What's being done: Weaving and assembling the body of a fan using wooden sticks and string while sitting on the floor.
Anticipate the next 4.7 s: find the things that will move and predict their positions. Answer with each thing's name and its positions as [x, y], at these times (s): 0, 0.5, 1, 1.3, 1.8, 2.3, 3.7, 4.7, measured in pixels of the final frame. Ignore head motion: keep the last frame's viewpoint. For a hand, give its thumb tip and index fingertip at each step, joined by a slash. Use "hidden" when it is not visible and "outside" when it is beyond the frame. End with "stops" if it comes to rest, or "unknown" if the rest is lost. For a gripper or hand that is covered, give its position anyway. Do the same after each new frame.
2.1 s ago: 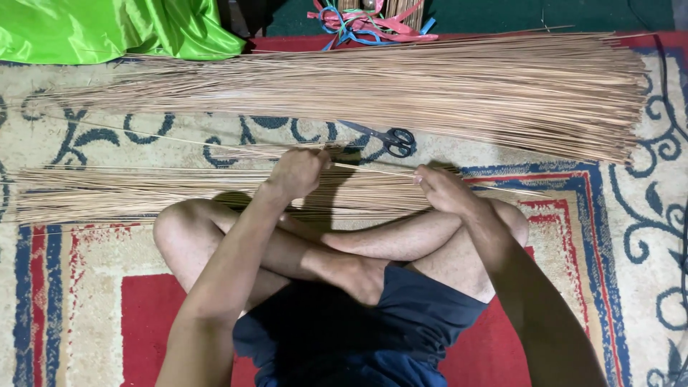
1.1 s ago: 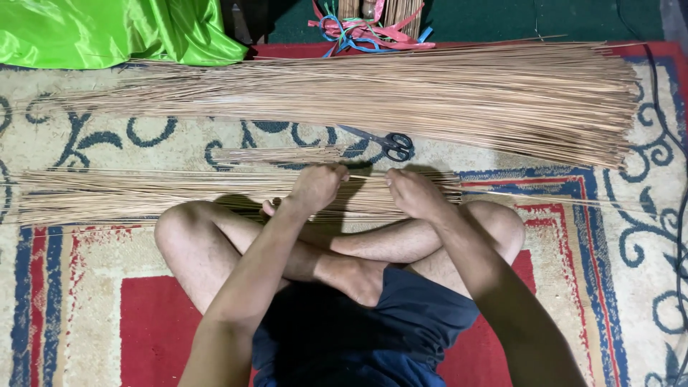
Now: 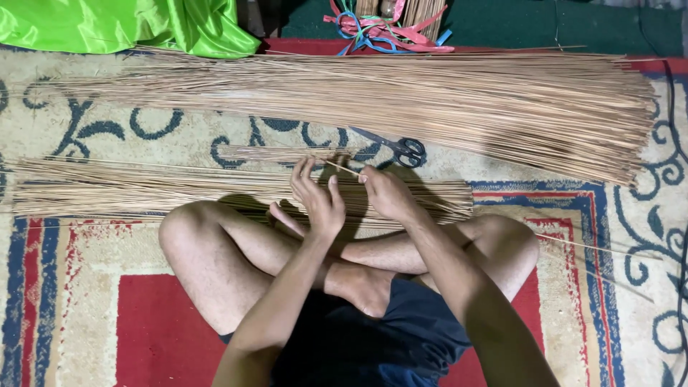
black-handled scissors: [394, 147] [394, 147] [383, 152] [375, 145] [335, 136] [327, 139] [318, 140] [391, 144]
thin wooden stick: [419, 196] [408, 203] [389, 199] [389, 197] [384, 196] [382, 194] [382, 196] [403, 190]
left hand: [333, 177]/[315, 157] [317, 168]/[323, 159] [318, 170]/[319, 159] [323, 169]/[326, 159] [330, 167]/[332, 154] [332, 167]/[335, 154] [328, 171]/[332, 161] [317, 163]/[320, 155]
right hand: [367, 182]/[364, 183] [367, 173]/[365, 175] [400, 171]/[406, 163] [388, 162]/[395, 150] [350, 140]/[360, 138] [343, 132]/[352, 132] [331, 144]/[337, 132] [384, 172]/[383, 170]

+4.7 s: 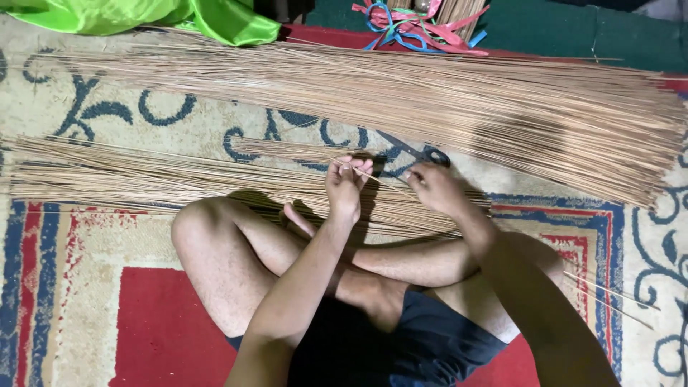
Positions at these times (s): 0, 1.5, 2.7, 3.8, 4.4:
thin wooden stick: [430, 200] [387, 185] [286, 172] [274, 164] hidden
left hand: [343, 164]/[347, 156] [357, 187]/[355, 180] [330, 183]/[335, 175] [334, 179]/[334, 176] [287, 131]/[285, 123]
right hand: [413, 180]/[411, 178] [403, 197]/[400, 197] [411, 189]/[409, 185] [409, 188]/[408, 183] [367, 185]/[374, 184]

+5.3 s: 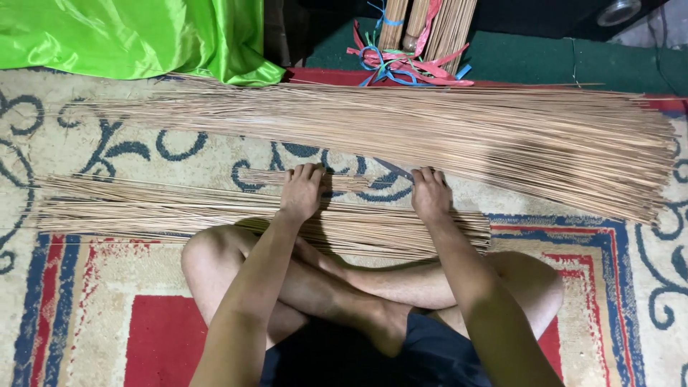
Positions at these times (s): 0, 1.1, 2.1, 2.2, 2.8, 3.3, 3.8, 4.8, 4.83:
thin wooden stick: hidden [379, 158] [382, 185] [373, 185] [370, 196] [316, 190] [293, 197] [284, 198] [286, 197]
left hand: [323, 190]/[322, 174] [329, 191]/[326, 175] [359, 186]/[360, 187] [341, 187]/[345, 185] [360, 199]/[363, 197] [358, 201]/[359, 199] [347, 207]/[346, 207] stops
right hand: [414, 189]/[414, 174] [386, 163]/[390, 165] [402, 191]/[401, 188] [418, 197]/[417, 194] [408, 203]/[408, 201] [421, 207]/[422, 203] [429, 215]/[428, 211] stops

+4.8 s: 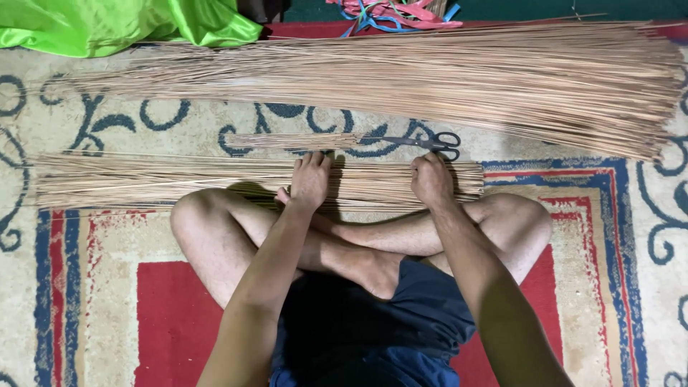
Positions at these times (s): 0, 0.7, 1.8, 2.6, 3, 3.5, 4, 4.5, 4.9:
thin wooden stick: hidden hidden hidden [360, 148] [352, 155] [349, 159] [315, 152] [287, 147] [277, 154]
left hand: [324, 171]/[325, 167] [330, 157]/[328, 154] [307, 89]/[307, 88] [340, 153]/[341, 149] [309, 160]/[313, 158] [337, 166]/[343, 163] [341, 165]/[346, 161] [350, 144]/[349, 144] [358, 158]/[362, 156]
right hand: [414, 172]/[413, 170] [403, 156]/[404, 152] [364, 108]/[365, 97] [377, 148]/[377, 147] [410, 158]/[410, 156] [371, 167]/[371, 163] [392, 164]/[392, 161] [456, 152]/[452, 152] [467, 162]/[462, 158]

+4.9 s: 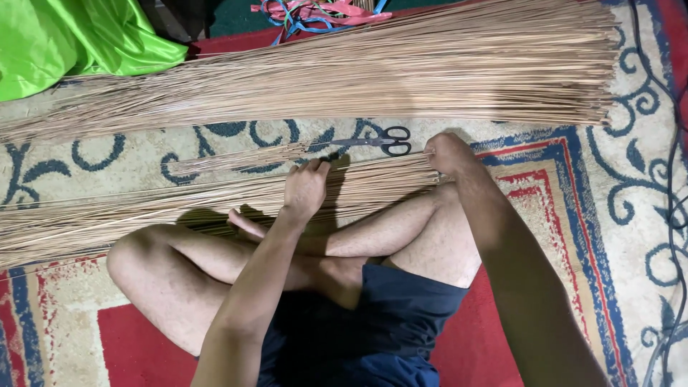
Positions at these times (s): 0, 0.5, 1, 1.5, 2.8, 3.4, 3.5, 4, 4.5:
thin wooden stick: [237, 184] [240, 184] [238, 183] [232, 184] [223, 191] [223, 193] [227, 193] [266, 188] [293, 181]
left hand: [321, 173]/[324, 170] [323, 179]/[329, 173] [322, 179]/[330, 170] [324, 174]/[324, 172] [300, 174]/[301, 182] [326, 189]/[333, 192] [323, 189]/[327, 192] [313, 190]/[319, 185] [278, 191]/[283, 189]
right hand: [431, 158]/[426, 154] [433, 166]/[429, 159] [430, 163]/[429, 158] [438, 161]/[433, 156] [427, 135]/[441, 122] [356, 184]/[354, 179] [364, 184]/[361, 182] [357, 184]/[354, 181] [386, 178]/[386, 177]

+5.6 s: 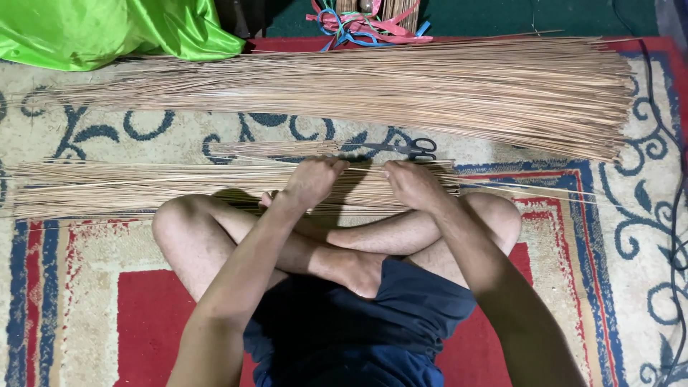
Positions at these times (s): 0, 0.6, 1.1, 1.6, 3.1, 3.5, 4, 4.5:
black-handled scissors: [403, 148] [403, 148] [403, 148] [397, 148] [358, 121] [334, 122] [310, 122] [304, 124]
thin wooden stick: [376, 171] [410, 174] [405, 176] [392, 180] [385, 182] [378, 180] stops
left hand: [334, 170]/[338, 172] [338, 168]/[345, 165] [315, 148]/[314, 135] [298, 156]/[301, 146] [309, 158]/[314, 148] [311, 157]/[316, 146] stops
right hand: [391, 178]/[388, 178] [366, 173]/[363, 174] [365, 166]/[360, 177] [408, 154]/[411, 147] [379, 134]/[380, 125] [354, 139]/[359, 122] [333, 124]/[345, 120] [328, 137]/[340, 127]

